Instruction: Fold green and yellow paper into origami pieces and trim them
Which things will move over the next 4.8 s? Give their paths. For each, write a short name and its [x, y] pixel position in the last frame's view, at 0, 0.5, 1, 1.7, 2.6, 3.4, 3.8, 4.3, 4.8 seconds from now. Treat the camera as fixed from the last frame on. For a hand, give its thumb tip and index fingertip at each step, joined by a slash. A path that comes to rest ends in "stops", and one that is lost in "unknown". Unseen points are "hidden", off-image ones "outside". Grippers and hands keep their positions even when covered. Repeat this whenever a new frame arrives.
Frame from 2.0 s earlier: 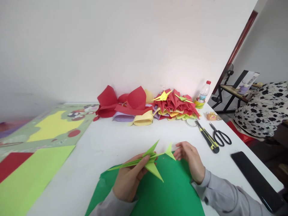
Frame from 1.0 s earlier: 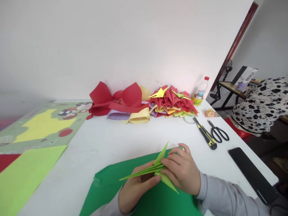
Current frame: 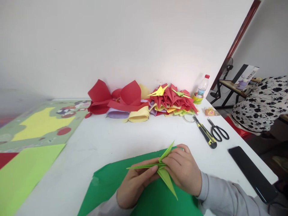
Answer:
light green origami airplane: [161, 166] [160, 164] [161, 166] [162, 170] [163, 168] [161, 162] [161, 164] [176, 162] [167, 164]
left hand: [158, 167]/[160, 160] [157, 167]/[159, 159] [165, 170]/[166, 160] [164, 179]/[166, 162] [159, 169]/[165, 168] [155, 162]/[160, 151] [157, 164]/[161, 153] [154, 162]/[158, 158] [160, 172]/[165, 161]
right hand: [166, 164]/[163, 164] [169, 159]/[166, 164] [165, 163]/[164, 167] [163, 168]/[167, 173] [167, 171]/[164, 168] [164, 169]/[167, 167] [168, 168]/[162, 167] [177, 159]/[174, 155] [164, 165]/[164, 162]

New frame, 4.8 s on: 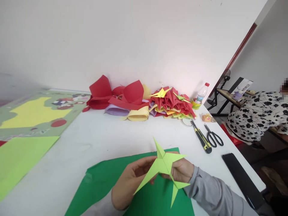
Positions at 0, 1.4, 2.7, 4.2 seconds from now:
light green origami airplane: [164, 164] [158, 167] [155, 164] [147, 158]
left hand: [159, 171]/[162, 162] [151, 167]/[155, 167] [150, 163]/[153, 168] [143, 158]/[143, 160]

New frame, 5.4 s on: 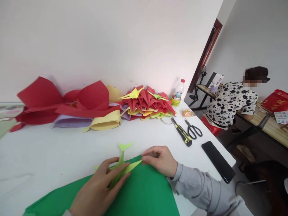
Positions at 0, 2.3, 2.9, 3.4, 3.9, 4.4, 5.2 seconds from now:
light green origami airplane: [122, 168] [117, 159] [100, 166] [96, 158] [104, 158] [102, 159] [101, 159]
black scissors: [192, 129] [153, 180] [141, 187] [149, 190] outside [125, 214] outside
left hand: [126, 174]/[128, 166] [126, 202]/[130, 204] [122, 180]/[114, 201] [111, 175]/[114, 183] [116, 166]/[113, 173] stops
right hand: [140, 159]/[141, 159] [139, 174]/[150, 170] [124, 187]/[140, 178] [129, 195]/[144, 185] [129, 211]/outside [129, 206]/outside [120, 212]/outside

